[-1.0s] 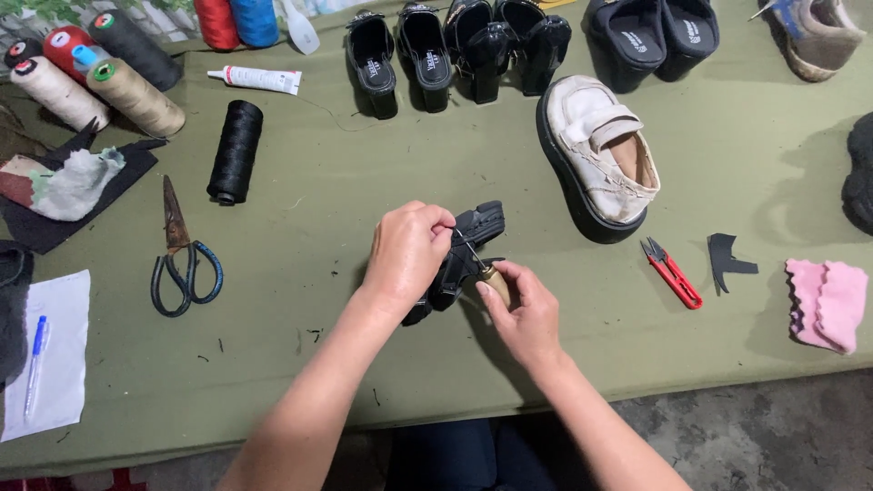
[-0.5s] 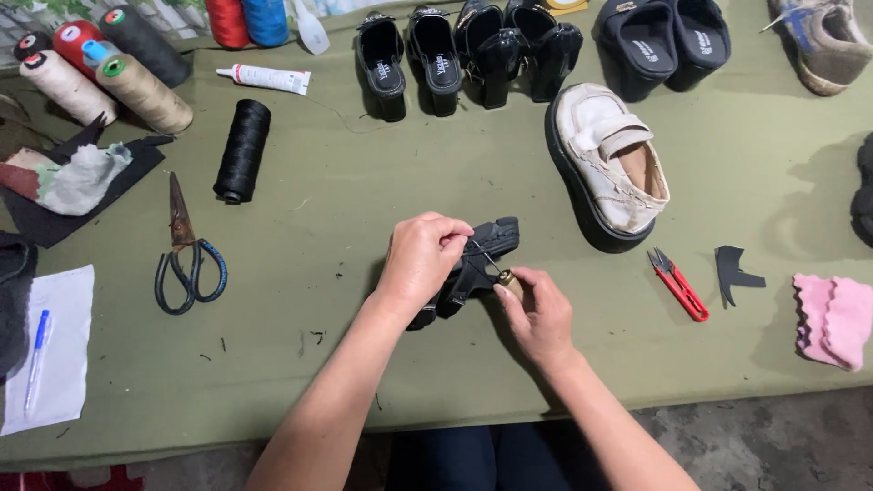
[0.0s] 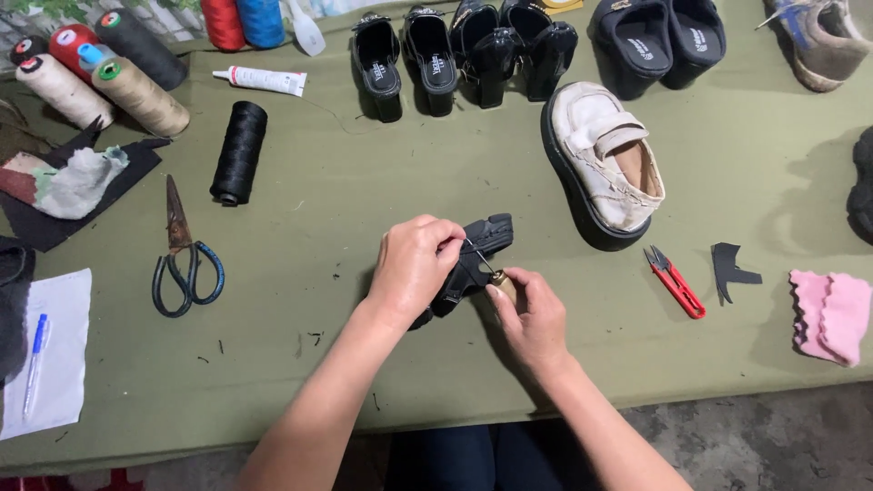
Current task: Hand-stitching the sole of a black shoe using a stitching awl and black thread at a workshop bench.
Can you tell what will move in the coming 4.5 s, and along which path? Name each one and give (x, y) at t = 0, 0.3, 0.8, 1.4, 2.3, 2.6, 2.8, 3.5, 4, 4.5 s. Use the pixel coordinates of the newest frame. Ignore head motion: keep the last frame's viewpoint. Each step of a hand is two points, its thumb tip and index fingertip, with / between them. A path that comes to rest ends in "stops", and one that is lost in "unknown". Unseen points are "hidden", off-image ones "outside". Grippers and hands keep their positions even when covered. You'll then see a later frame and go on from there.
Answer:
left hand: (452, 241)/(459, 238) (452, 238)/(458, 238) (455, 238)/(460, 235) (455, 240)/(461, 231) (450, 236)/(458, 233) (447, 241)/(460, 228) (441, 246)/(452, 229) (458, 264)/(450, 265) (443, 254)/(444, 265) (451, 257)/(452, 258)

